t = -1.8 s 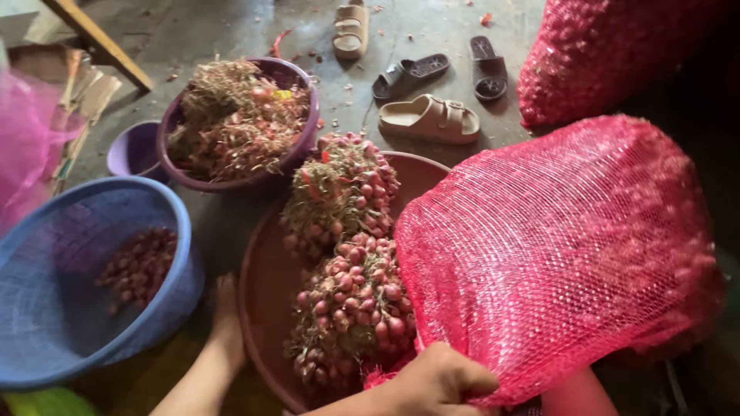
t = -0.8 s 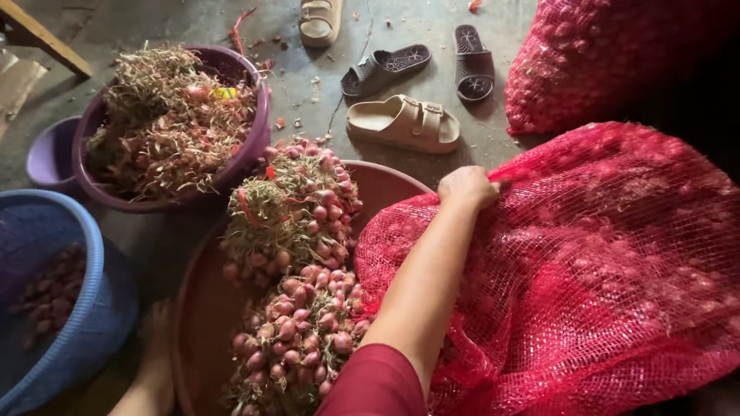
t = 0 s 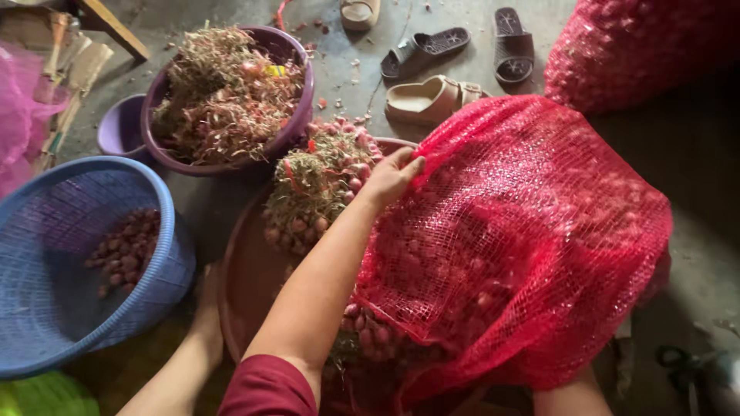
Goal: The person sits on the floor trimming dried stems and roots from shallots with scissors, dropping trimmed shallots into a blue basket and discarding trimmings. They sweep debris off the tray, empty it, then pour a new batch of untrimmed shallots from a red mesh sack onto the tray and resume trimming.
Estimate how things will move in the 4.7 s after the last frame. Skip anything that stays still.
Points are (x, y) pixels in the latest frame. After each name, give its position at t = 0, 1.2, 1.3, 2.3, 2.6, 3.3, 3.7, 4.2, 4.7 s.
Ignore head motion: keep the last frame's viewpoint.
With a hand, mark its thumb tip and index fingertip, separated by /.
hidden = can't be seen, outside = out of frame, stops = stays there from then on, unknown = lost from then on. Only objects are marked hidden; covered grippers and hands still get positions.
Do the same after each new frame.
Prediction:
red mesh sack, opened: (520, 237) (521, 232) (522, 230) (521, 167) (513, 172) (523, 176) (525, 167) (497, 143) (527, 163)
left hand: (428, 157)/(433, 156) (421, 141)/(424, 149) (430, 139)/(428, 144) (381, 84)/(383, 77) (383, 102)/(362, 89) (418, 80)/(420, 73) (394, 188)/(401, 161) (322, 119)/(322, 114) (426, 124)/(419, 96)
right hand: (519, 251)/(515, 246) (572, 298)/(565, 292) (543, 283)/(537, 277) (507, 149)/(494, 144) (520, 137)/(499, 129) (450, 158)/(436, 162) (485, 123)/(459, 118) (562, 112)/(503, 89) (484, 115)/(456, 114)

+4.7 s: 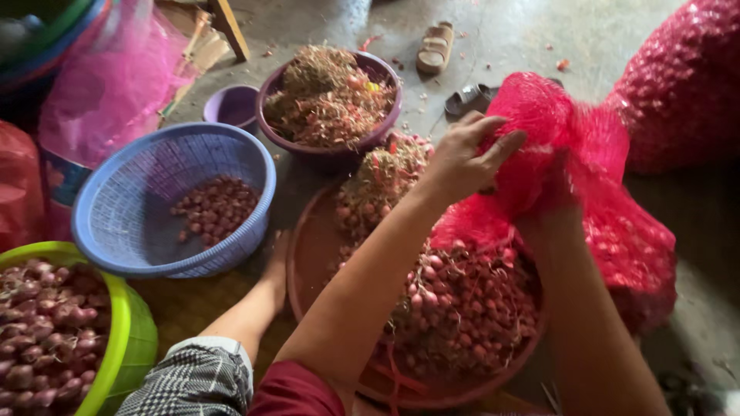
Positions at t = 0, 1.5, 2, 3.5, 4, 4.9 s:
red mesh sack, opened: (572, 191) (620, 214) (609, 245) (577, 230) stops
large bunch of untrimmed shallots: (428, 295) (428, 295) (428, 295) (395, 257) (384, 269) (388, 267)
left hand: (516, 136)/(507, 120) (431, 241)/(439, 229) (445, 254)/(450, 239) (401, 271)/(399, 237) (410, 289)/(402, 249) (410, 255)/(387, 233)
right hand: (551, 143)/(526, 141) (647, 205)/(681, 184) (565, 346)/(567, 314) (427, 280)/(424, 235) outside unknown

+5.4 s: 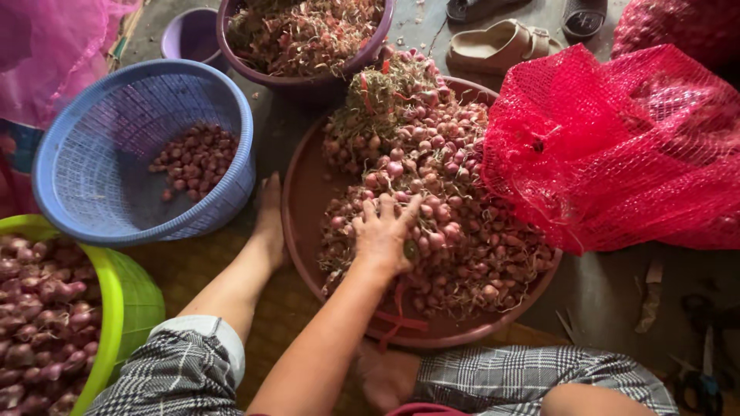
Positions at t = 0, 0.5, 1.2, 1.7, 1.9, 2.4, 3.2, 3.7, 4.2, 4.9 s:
shallot bunch with dry stems and red tie: (382, 104) (382, 104) (382, 104) (382, 104) (382, 104) (388, 93) (325, 134) (341, 169) (338, 182) (338, 182)
large bunch of untrimmed shallots: (393, 225) (392, 216) (405, 203) (408, 187) (410, 182) (427, 197) (448, 210) (450, 191) (442, 196) (442, 196)
left hand: (407, 269)/(418, 195) (403, 250)/(396, 205) (418, 214)/(397, 184) (451, 200)/(431, 167) (478, 205)/(467, 169) (397, 110)/(364, 69) (362, 143)/(336, 125) (386, 173)/(343, 149) (431, 212)/(403, 172) (423, 244)/(422, 217)

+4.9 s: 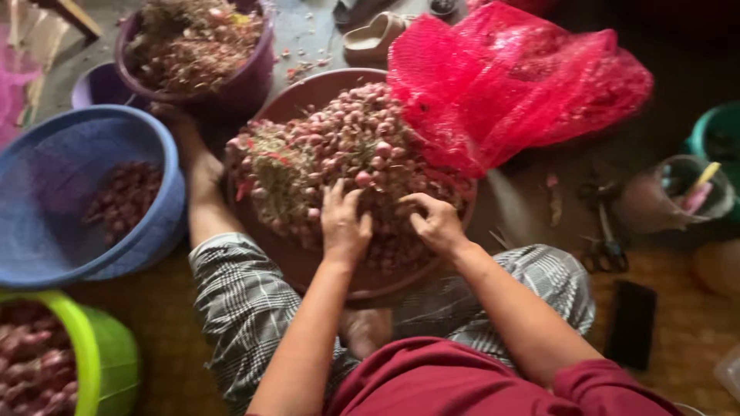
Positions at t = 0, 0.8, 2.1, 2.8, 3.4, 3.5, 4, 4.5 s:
scissors with blue and black handles: (606, 243) (609, 243) (401, 226) (395, 230) (373, 223) (377, 224) (393, 227) (409, 235)
left hand: (367, 213)/(358, 189) (371, 227)/(370, 210) (405, 214)/(403, 211) (388, 219)/(390, 214) (376, 221)/(373, 210) (381, 226)/(376, 210) (393, 229)/(393, 210) (409, 230)/(410, 216)
right hand: (413, 212)/(403, 198) (602, 244)/(629, 236) (422, 244)/(408, 234) (395, 244)/(398, 233) (368, 241)/(375, 222) (372, 240)/(377, 222) (393, 252)/(394, 219) (571, 275)/(578, 263)

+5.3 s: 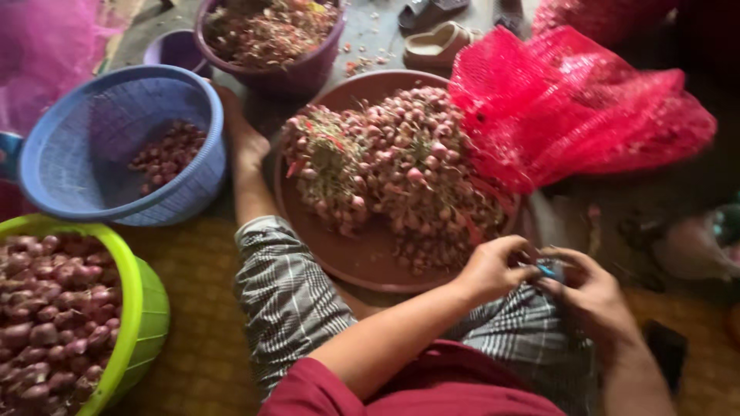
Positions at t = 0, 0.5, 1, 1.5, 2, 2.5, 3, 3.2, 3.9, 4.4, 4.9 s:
scissors with blue and black handles: (543, 270) (550, 244) (448, 204) (437, 194) (434, 194) (438, 191) (444, 200) (432, 195) (447, 192) (431, 198) (440, 189)
handful of trimmed shallots: hidden hidden (414, 186) (413, 187) (409, 197) (400, 204) (393, 189) (395, 194) (381, 193) (398, 197) (378, 194)
left hand: (537, 270)/(533, 250) (426, 185)/(413, 173) (422, 188)/(409, 181) (419, 191)/(410, 183) (418, 197)/(408, 189) (405, 197)/(400, 193) (406, 188)/(395, 186) (408, 191)/(400, 191) (392, 187)/(388, 182) (405, 198)/(395, 193) (382, 193)/(384, 190)
right hand: (546, 285)/(548, 257) (551, 262)/(555, 242) (449, 226)/(456, 224) (431, 217)/(438, 209) (426, 220)/(434, 213) (430, 215)/(439, 209) (432, 227)/(442, 221) (421, 220)/(430, 215) (432, 216)/(440, 210) (420, 224)/(431, 220) (428, 217)/(434, 208)

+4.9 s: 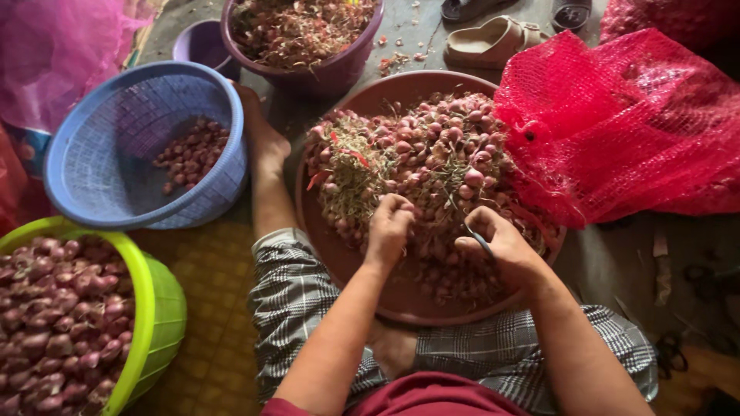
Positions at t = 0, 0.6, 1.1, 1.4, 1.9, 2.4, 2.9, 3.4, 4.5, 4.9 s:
scissors with blue and black handles: (474, 233) (459, 249) (451, 252) (497, 267) (663, 274) (614, 286) (649, 328) (656, 335) hidden hidden
black-handled scissors: (668, 352) (668, 352) (668, 352) (668, 352) (668, 352) (668, 352) (668, 352) (671, 407) (545, 230) (493, 166)
handful of trimmed shallots: (405, 210) (373, 211) hidden hidden hidden hidden hidden hidden hidden hidden
left hand: (409, 210)/(411, 206) (367, 201)/(377, 203) (177, 229)/(121, 227) (457, 240)/(450, 219) (518, 262)/(513, 230) (590, 315)/(599, 287) (657, 371)/(669, 355) (649, 370)/(654, 357) (469, 192)/(444, 159) (449, 211)/(423, 161)
right hand: (457, 243)/(465, 232) (460, 245)/(471, 232) (451, 244)/(465, 228) (486, 260)/(511, 239) (618, 276)/(669, 276) (579, 286)/(592, 282) (608, 343)/(610, 336) (587, 400)/(605, 407) (523, 225)/(534, 205) (485, 149)/(474, 143)

